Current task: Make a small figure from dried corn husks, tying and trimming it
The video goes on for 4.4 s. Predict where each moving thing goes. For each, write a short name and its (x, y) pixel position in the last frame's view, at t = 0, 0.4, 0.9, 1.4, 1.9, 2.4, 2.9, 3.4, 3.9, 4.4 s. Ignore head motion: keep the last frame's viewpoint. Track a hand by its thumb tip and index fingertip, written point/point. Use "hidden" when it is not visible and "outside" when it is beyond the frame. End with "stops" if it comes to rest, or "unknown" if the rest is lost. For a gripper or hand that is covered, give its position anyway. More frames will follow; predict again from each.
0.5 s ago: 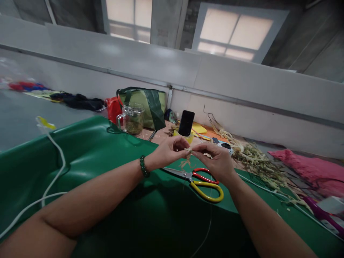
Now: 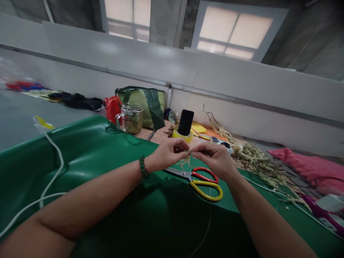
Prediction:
small corn husk figure: (189, 155) (189, 154) (189, 157) (187, 154) (188, 153) (185, 153) (190, 152) (185, 151) (186, 155) (182, 149)
left hand: (191, 155)/(189, 152) (192, 156)/(189, 151) (195, 160)/(190, 153) (191, 151)/(188, 149) (189, 155)/(188, 152) (188, 153)/(187, 147) (190, 157)/(191, 158) (188, 151)/(186, 151) (190, 157)/(186, 156) (188, 150)/(181, 148)
right hand: (192, 153)/(191, 154) (193, 153)/(192, 155) (192, 155)/(192, 158) (190, 151)/(196, 155) (185, 159)/(194, 154) (188, 164)/(185, 157) (190, 155)/(191, 151) (191, 154)/(197, 147) (193, 152)/(193, 158) (189, 168)/(190, 178)

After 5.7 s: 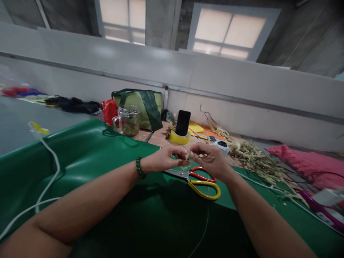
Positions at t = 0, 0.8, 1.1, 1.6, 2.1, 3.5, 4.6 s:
small corn husk figure: (188, 156) (186, 154) (181, 161) (182, 155) stops
left hand: (190, 163)/(185, 166) (188, 159)/(182, 163) (187, 164)/(181, 166) (185, 160)/(181, 159) (188, 158)/(182, 154) (187, 157)/(181, 157) (185, 157)/(183, 157)
right hand: (187, 155)/(188, 158) (193, 145)/(191, 145) (184, 158)/(184, 163) (186, 159)/(184, 165) (187, 154)/(187, 158) (189, 155)/(186, 159) (188, 157)/(189, 163)

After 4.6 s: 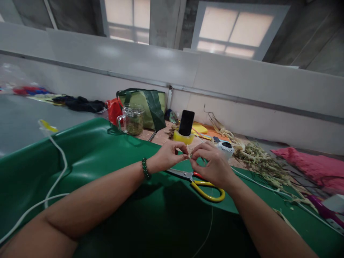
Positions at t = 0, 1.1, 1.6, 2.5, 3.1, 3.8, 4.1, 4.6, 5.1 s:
left hand: (190, 157)/(187, 158) (192, 155)/(188, 155) (191, 154)/(187, 153) (191, 162)/(188, 168) (191, 155)/(189, 157) (187, 154)/(188, 154) (187, 145)/(185, 151) (191, 155)/(189, 157) (193, 156)/(192, 154)
right hand: (192, 158)/(194, 163) (192, 153)/(190, 156) (192, 153)/(193, 160) (186, 154)/(192, 159) (189, 156)/(192, 159) (190, 156)/(190, 161) (195, 152)/(192, 157) (202, 149)/(198, 156) (194, 153)/(191, 151)

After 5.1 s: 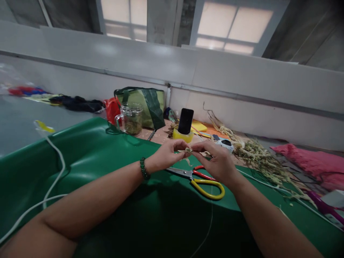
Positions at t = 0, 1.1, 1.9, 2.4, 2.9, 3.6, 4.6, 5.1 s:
left hand: (192, 154)/(191, 153) (190, 157)/(189, 156) (191, 155)/(188, 151) (191, 155)/(187, 152) (194, 162)/(191, 153) (191, 157)/(187, 156) (193, 149)/(194, 155) (191, 154)/(188, 148)
right hand: (193, 151)/(190, 150) (194, 154)/(191, 157) (192, 158)/(193, 162) (193, 156)/(194, 163) (190, 155)/(191, 159) (193, 152)/(196, 156) (194, 154)/(191, 155) (197, 147)/(195, 147)

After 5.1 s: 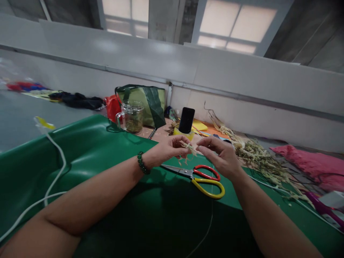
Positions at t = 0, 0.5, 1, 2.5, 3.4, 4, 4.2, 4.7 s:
small corn husk figure: (191, 150) (188, 149) (185, 147) (178, 140) (173, 139) stops
scissors with red and yellow handles: (196, 176) (196, 176) (194, 176) (216, 153) (210, 164) stops
left hand: (193, 153)/(189, 147) (193, 155)/(189, 151) (191, 151)/(186, 150) (185, 142)/(182, 143) (178, 138)/(177, 138) stops
right hand: (199, 146)/(196, 147) (196, 152)/(195, 156) (214, 188)/(199, 176) (208, 158)/(207, 155) (203, 169)/(208, 170) (201, 168)/(209, 172) (201, 168)/(209, 172) (202, 168)/(212, 173)

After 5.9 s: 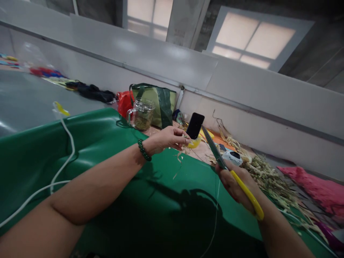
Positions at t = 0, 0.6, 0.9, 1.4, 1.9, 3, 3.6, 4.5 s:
small corn husk figure: (184, 145) (187, 148) (193, 156) (196, 158) (204, 167) (201, 162) stops
scissors with red and yellow handles: (226, 167) (229, 166) (217, 164) (199, 183) stops
left hand: (190, 143)/(189, 142) (195, 153)/(191, 149) (202, 166)/(197, 151) (205, 168)/(196, 157) (209, 179)/(205, 165) (207, 164)/(200, 160) (202, 169)/(198, 164) (202, 168)/(202, 168)
right hand: (218, 169)/(217, 174) (212, 166)/(213, 160) (207, 167)/(209, 164) (204, 185)/(197, 177) (207, 165)/(208, 166) (202, 164)/(201, 168) (202, 165)/(204, 162) (204, 165)/(209, 162)

